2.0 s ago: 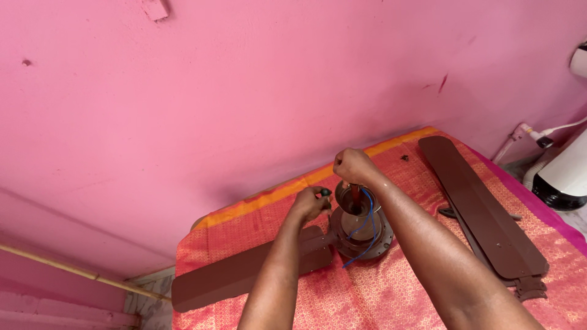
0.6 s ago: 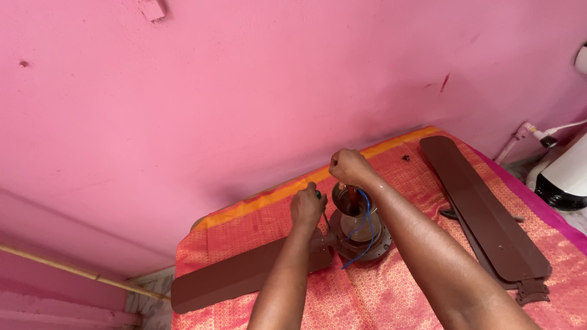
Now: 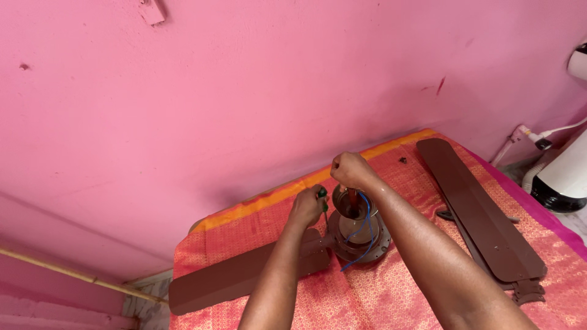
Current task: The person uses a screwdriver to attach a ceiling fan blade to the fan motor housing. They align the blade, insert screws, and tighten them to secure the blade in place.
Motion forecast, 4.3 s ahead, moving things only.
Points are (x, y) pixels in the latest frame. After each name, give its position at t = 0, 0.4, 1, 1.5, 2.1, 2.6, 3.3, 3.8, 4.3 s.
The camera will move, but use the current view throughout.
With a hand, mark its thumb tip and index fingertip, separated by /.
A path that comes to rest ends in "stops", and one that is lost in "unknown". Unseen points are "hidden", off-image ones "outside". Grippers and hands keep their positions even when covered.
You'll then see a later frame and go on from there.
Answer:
left hand: (325, 197)/(323, 196) (327, 198)/(328, 190) (327, 194)/(313, 199) (319, 201)/(325, 189) (330, 194)/(318, 191) (329, 187)/(316, 192) (324, 196)/(320, 191) (329, 189)/(315, 199) (334, 188)/(326, 200)

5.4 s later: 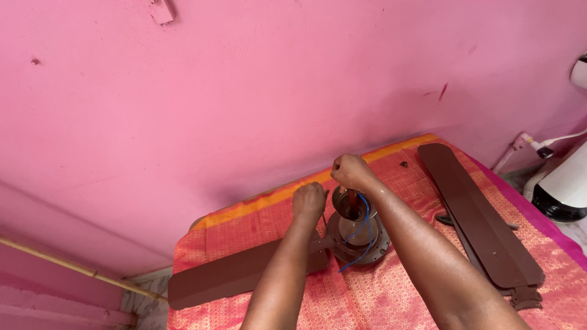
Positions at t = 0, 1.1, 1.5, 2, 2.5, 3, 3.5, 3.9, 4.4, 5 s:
left hand: (329, 191)/(316, 194) (327, 197)/(318, 193) (329, 186)/(314, 197) (332, 191)/(324, 201) (320, 196)/(318, 190) (332, 191)/(321, 189) (330, 187)/(316, 191) (321, 203)/(317, 193) (331, 192)/(317, 191) (328, 193)/(319, 191)

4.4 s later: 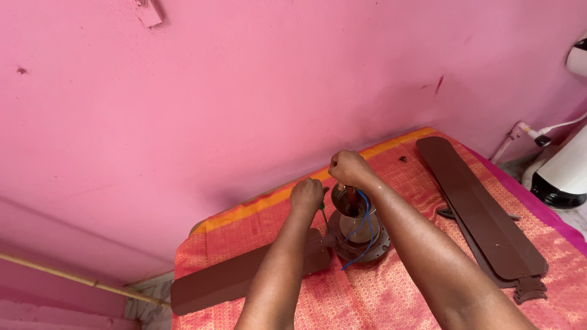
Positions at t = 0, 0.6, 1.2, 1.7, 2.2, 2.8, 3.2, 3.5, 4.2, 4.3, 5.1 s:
left hand: (329, 190)/(314, 189) (325, 191)/(316, 190) (327, 189)/(312, 188) (328, 184)/(318, 190) (326, 208)/(321, 203) (316, 203)/(313, 196) (319, 189)/(314, 194) (326, 192)/(309, 183) (320, 193)/(305, 195) (319, 190)/(305, 198) (322, 201)/(321, 196)

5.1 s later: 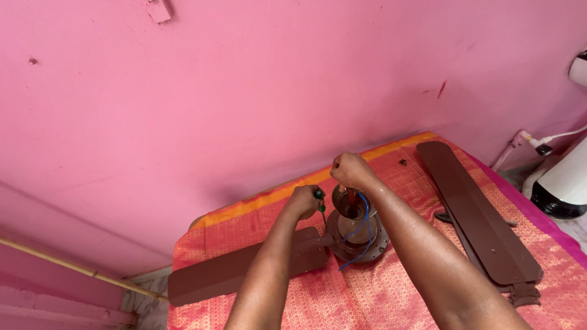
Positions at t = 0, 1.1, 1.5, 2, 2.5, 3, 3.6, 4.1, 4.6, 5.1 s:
left hand: (321, 200)/(321, 195) (316, 197)/(307, 190) (325, 186)/(309, 197) (320, 198)/(319, 192) (324, 189)/(310, 197) (318, 194)/(316, 188) (323, 189)/(308, 196) (322, 204)/(323, 194) (323, 187)/(310, 192) (316, 204)/(321, 193)

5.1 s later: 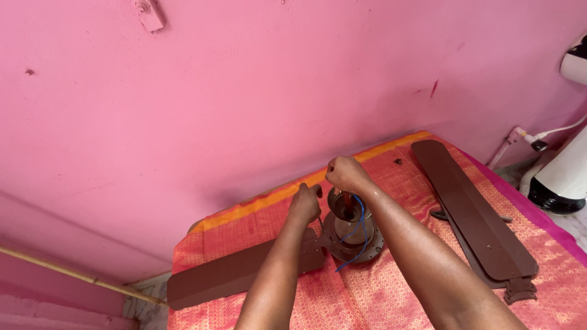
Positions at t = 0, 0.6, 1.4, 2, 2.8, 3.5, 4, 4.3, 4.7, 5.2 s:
green-handled screwdriver: (318, 215) (319, 216) (323, 216) (313, 220) (291, 212) (316, 225) (318, 231) stops
left hand: (313, 206)/(317, 195) (323, 191)/(309, 196) (322, 203)/(320, 195) (317, 216)/(305, 210) (293, 211)/(287, 204) (316, 226)/(317, 216) (314, 233)/(321, 226) stops
right hand: (330, 173)/(331, 177) (331, 173)/(332, 177) (330, 174)/(331, 177) (333, 172)/(334, 176) (337, 173)/(339, 159) (345, 185)/(355, 175) stops

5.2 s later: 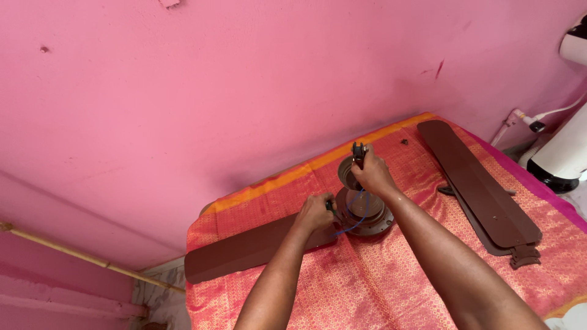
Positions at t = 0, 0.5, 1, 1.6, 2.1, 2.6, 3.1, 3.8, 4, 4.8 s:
left hand: (327, 211)/(332, 206) (336, 210)/(333, 200) (337, 208)/(326, 186) (332, 204)/(330, 198) (333, 202)/(333, 191) (332, 204)/(332, 193) (337, 207)/(334, 194) (337, 203)/(335, 192) (341, 209)/(337, 194) (333, 205)/(331, 189)
right hand: (354, 164)/(364, 153) (337, 189)/(334, 177) (335, 204)/(328, 186) (340, 200)/(343, 197) (339, 198)/(338, 195) (336, 206)/(334, 202) (338, 202)/(342, 199) (343, 205)/(343, 206) (342, 206)/(346, 206) (338, 205)/(331, 188)

